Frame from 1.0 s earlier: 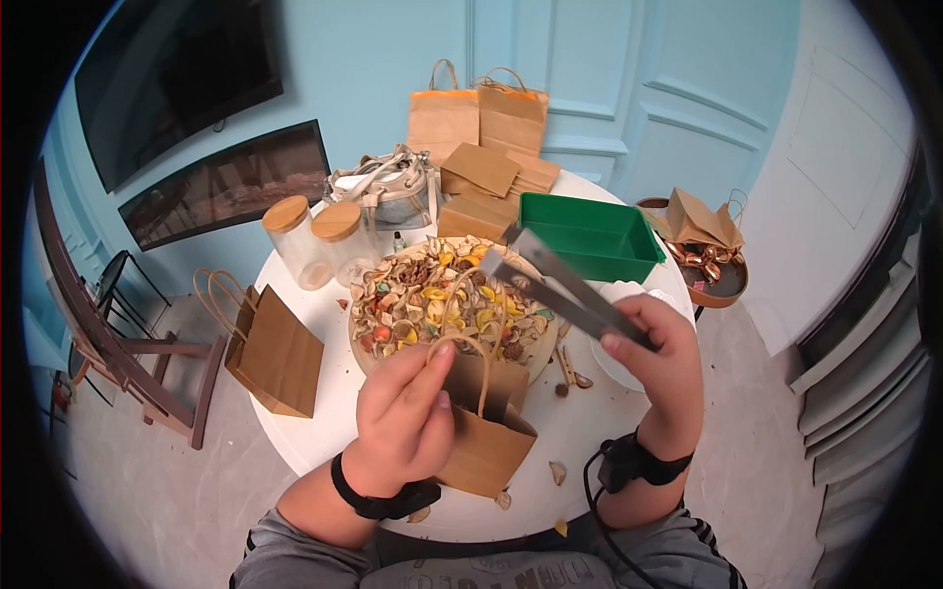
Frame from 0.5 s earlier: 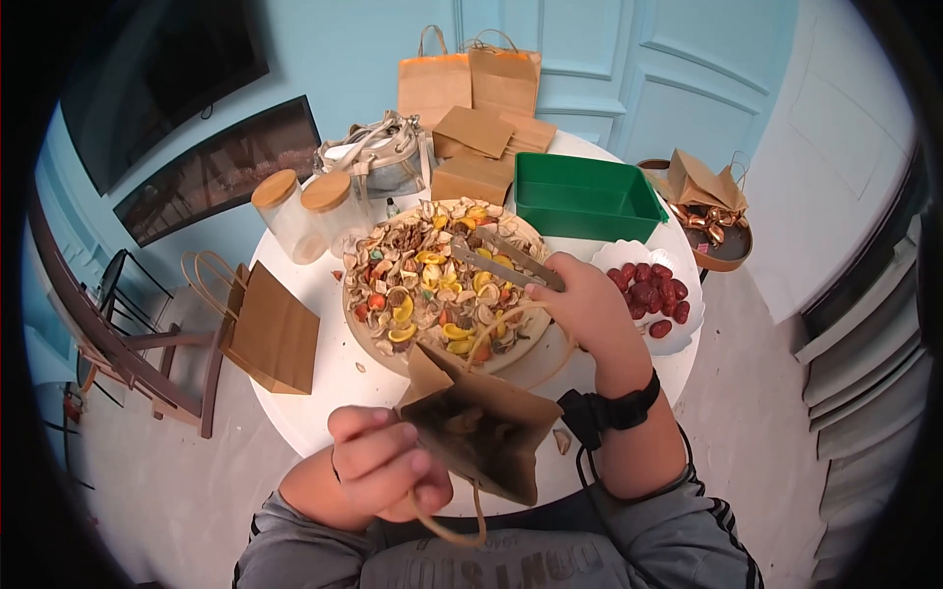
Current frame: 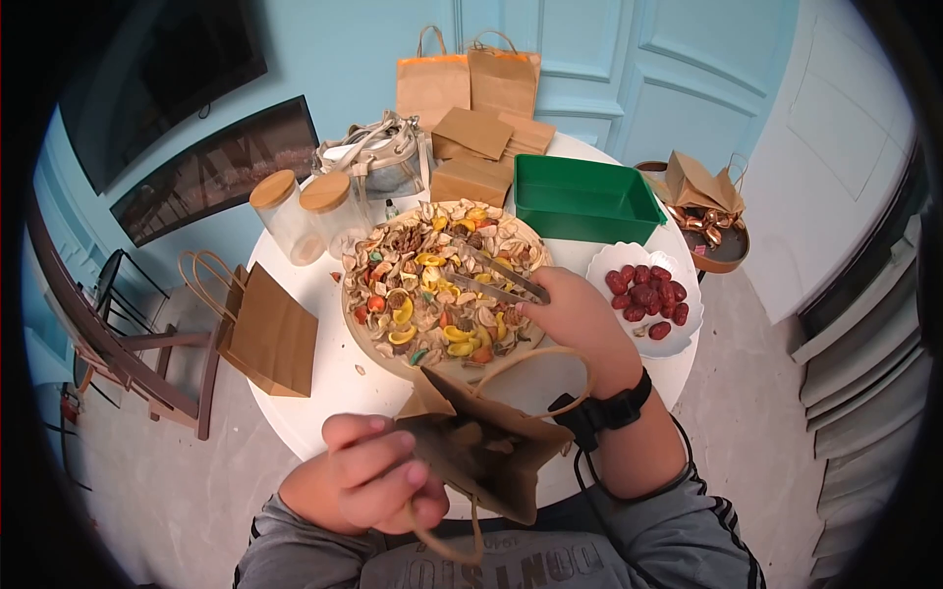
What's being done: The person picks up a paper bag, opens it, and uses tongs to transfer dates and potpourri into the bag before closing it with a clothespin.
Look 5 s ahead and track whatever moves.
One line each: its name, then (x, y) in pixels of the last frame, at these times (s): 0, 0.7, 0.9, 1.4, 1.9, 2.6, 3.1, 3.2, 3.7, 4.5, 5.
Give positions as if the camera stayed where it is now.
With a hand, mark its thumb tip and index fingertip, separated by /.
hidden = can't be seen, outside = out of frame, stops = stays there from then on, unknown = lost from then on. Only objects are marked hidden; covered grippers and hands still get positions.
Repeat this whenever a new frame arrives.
small brown paper bag: (480, 445) (470, 391) (475, 391) (506, 348) (456, 313) (491, 355) (497, 356) (498, 355) (495, 370) (507, 410) (504, 400)
wooden clothespin: hidden (568, 294) (568, 294) (568, 294) (568, 294) (578, 275) (592, 228) (599, 231) (661, 269) (591, 363) (582, 350)
left hand: (436, 486)/(430, 481) (411, 339)/(412, 271) (411, 356)/(413, 294) (462, 341)/(456, 293) (394, 320)/(402, 297) (441, 372)/(442, 350) (450, 368)/(452, 347) (448, 361)/(448, 343) (451, 347)/(462, 337) (494, 393)/(470, 393) (491, 376)/(478, 381)
right hand: (523, 306)/(535, 295) (497, 397)/(477, 276) (489, 370)/(484, 263) (549, 306)/(551, 238) (576, 284)/(558, 266) (572, 274)/(570, 271) (598, 227)/(590, 234) (606, 227)/(594, 239) (681, 258)/(661, 280) (587, 372)/(634, 356) (546, 352)/(582, 340)

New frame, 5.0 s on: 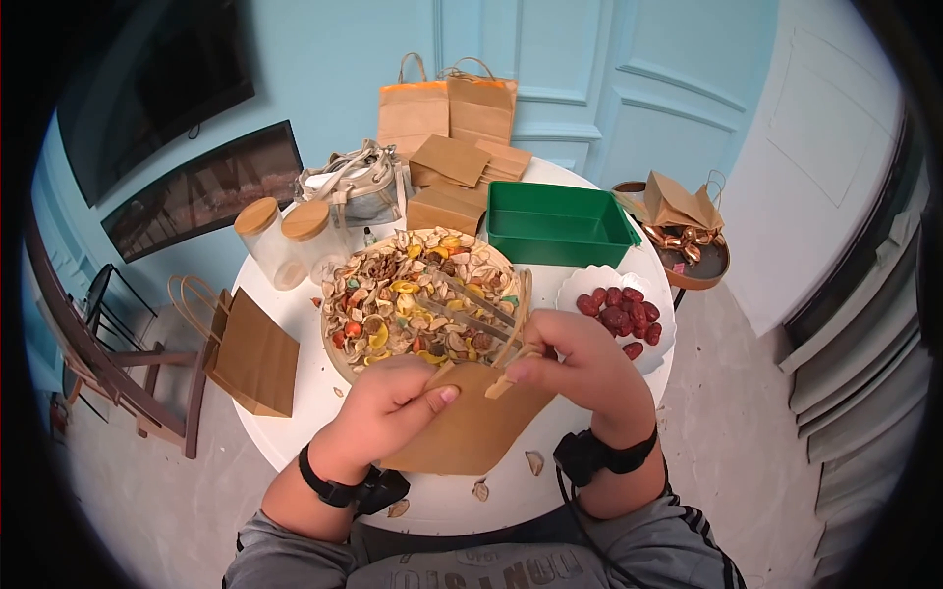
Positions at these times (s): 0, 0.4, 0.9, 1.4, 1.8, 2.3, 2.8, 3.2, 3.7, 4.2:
small brown paper bag: (469, 421) (436, 376) (450, 384) (449, 388) (461, 415) (467, 422) (422, 352) (399, 310) (436, 323) (441, 268)
wooden clothespin: (510, 375) (415, 309) (437, 302) (435, 306) (478, 342) (502, 356) (569, 272) hidden hidden hidden
left hand: (456, 398)/(444, 402) (368, 360)/(382, 338) (391, 347)/(409, 329) (394, 345)/(412, 325) (431, 364)/(449, 357) (451, 382)/(465, 375) (361, 310)/(382, 294) (342, 297)/(371, 285) (357, 292)/(408, 290) (339, 290)/(434, 298)
right hand: (506, 375)/(543, 364) (479, 378)/(461, 311) (486, 351)/(471, 350) (483, 349)/(469, 352) (527, 306)/(533, 307) (498, 353)/(496, 343) (555, 271)/(562, 261) (489, 362)/(465, 300) (490, 330)/(475, 300) (523, 264)/(528, 289)

